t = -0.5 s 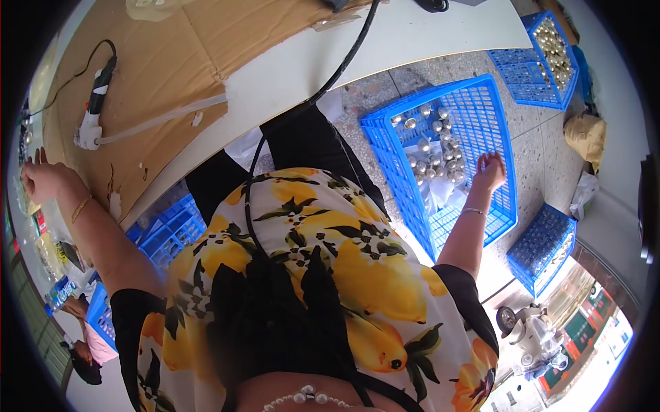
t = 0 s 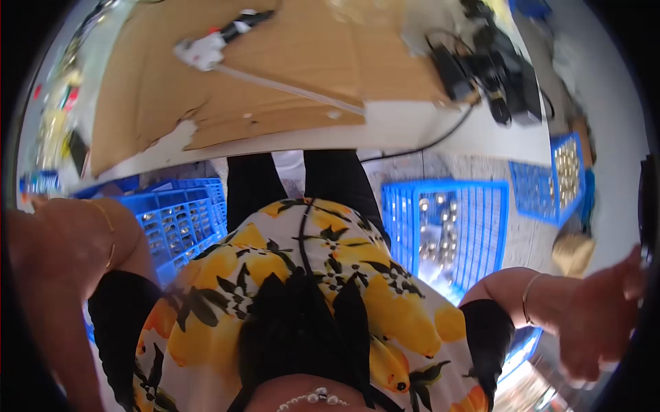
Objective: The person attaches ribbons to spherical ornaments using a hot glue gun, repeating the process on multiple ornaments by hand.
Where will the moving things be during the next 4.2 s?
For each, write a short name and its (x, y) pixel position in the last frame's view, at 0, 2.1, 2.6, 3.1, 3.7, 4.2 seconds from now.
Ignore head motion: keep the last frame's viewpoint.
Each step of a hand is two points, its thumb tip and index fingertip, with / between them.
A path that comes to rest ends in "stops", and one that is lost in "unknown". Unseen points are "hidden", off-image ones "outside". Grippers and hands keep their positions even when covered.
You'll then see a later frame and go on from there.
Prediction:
bunch of gold ball ornaments: hidden hidden (97, 271) (100, 260) (115, 256) (67, 264)

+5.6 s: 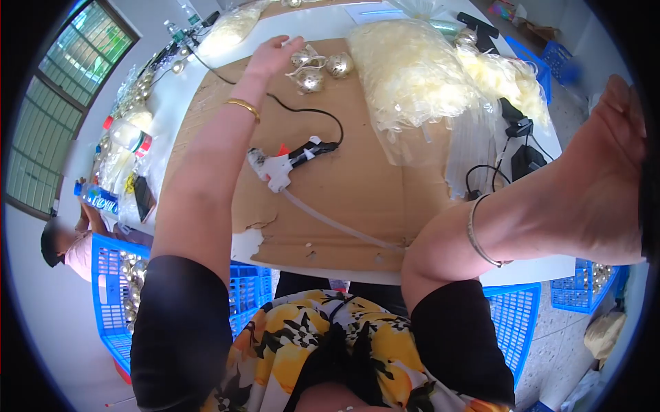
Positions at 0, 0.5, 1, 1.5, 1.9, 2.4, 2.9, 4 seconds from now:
left hand: (298, 41)/(285, 41) (84, 205)/(86, 206) (144, 266)/(145, 265) (161, 271)/(151, 262) (167, 274)/(153, 258) (156, 267)/(157, 258) (147, 266)/(156, 260) (152, 265)/(152, 256)

